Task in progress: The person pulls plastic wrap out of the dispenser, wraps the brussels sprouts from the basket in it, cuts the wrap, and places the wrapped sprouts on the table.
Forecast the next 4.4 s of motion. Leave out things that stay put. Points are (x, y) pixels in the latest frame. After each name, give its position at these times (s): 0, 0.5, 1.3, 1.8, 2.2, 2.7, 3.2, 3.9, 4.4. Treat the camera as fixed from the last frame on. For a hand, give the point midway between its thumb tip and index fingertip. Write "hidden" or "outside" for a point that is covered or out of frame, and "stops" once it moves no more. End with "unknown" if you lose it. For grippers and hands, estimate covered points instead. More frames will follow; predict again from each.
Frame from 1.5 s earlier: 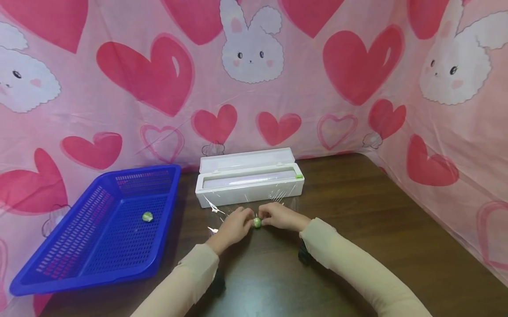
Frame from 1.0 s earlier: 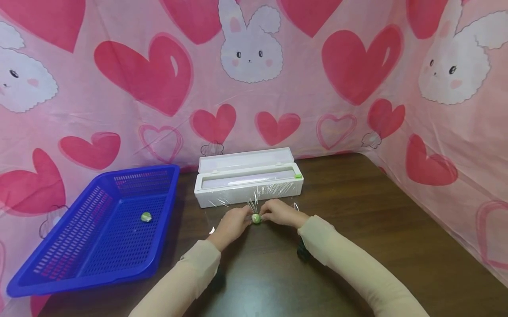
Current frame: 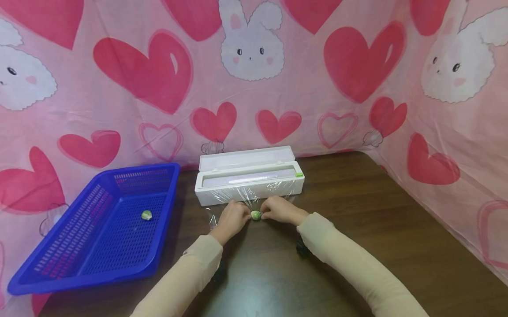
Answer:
green slide cutter tab: (299, 174) (299, 174) (299, 174) (299, 174) (300, 175) (300, 175) (300, 175) (291, 176) (248, 181)
left hand: (250, 218) (250, 213) (275, 182) (291, 177) (297, 175) (301, 174) (298, 176) (290, 177) (250, 182)
right hand: (260, 219) (264, 212) (287, 177) (296, 173) stops

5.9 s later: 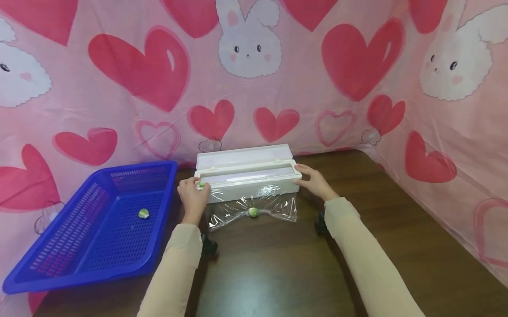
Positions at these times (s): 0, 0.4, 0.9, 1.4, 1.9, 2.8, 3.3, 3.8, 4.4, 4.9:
left hand: (200, 184) (198, 183) (199, 182) (205, 186) (206, 187) (205, 201) (207, 216) (209, 226) (213, 234) (215, 231)

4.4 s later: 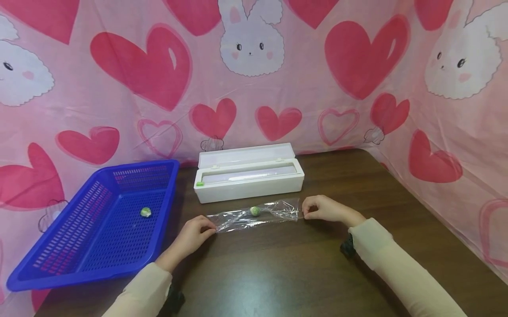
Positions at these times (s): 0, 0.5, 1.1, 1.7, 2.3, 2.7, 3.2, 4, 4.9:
left hand: (214, 233) (216, 230) (212, 214) (242, 211) (250, 211) (250, 213) (250, 213) (256, 217) (254, 223)
right hand: (306, 219) (305, 217) (295, 204) (265, 203) (256, 210) (257, 210) (259, 210) (261, 217) (263, 221)

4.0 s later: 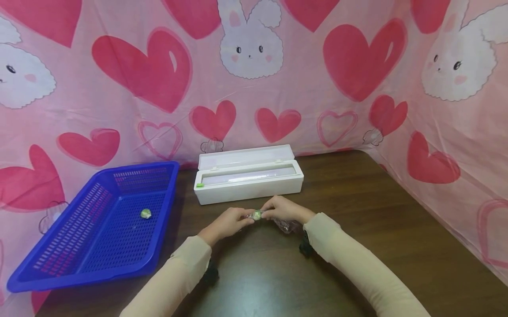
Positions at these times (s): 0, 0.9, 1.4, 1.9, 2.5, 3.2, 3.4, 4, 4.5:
clear plastic wrap sheet: (258, 217) (260, 218) (260, 218) (261, 211) (258, 211) (253, 213) (252, 213) (250, 207) (249, 206)
right hand: (260, 218) (263, 223) (264, 222) (267, 218) (262, 220) (262, 218) (263, 222) (258, 213) (251, 209)

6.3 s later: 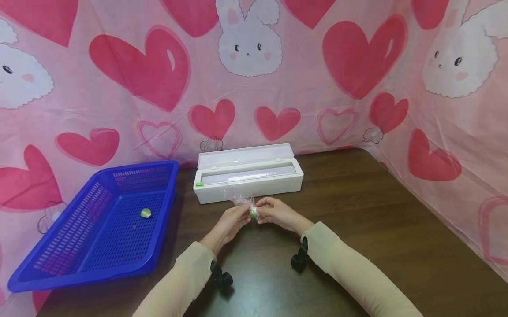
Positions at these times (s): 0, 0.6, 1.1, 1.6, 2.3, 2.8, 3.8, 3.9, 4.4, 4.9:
green brussels sprout: (254, 213) (254, 214) (253, 218) (257, 218) (261, 222) (262, 224) (261, 221) (260, 221) (255, 215) (256, 211)
left hand: (251, 209) (252, 209) (245, 202) (246, 202) (244, 200) (240, 195) (251, 208) stops
right hand: (255, 210) (254, 213) (254, 217) (254, 217) (254, 219) (254, 221) (255, 217) (255, 218) (255, 215) (257, 211)

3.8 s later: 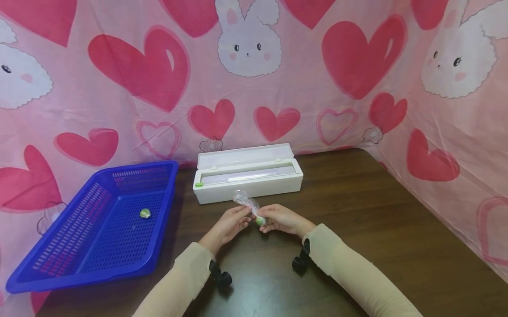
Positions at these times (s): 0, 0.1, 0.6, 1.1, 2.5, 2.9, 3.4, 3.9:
green brussels sprout: (260, 221) (260, 221) (255, 216) (256, 211) stops

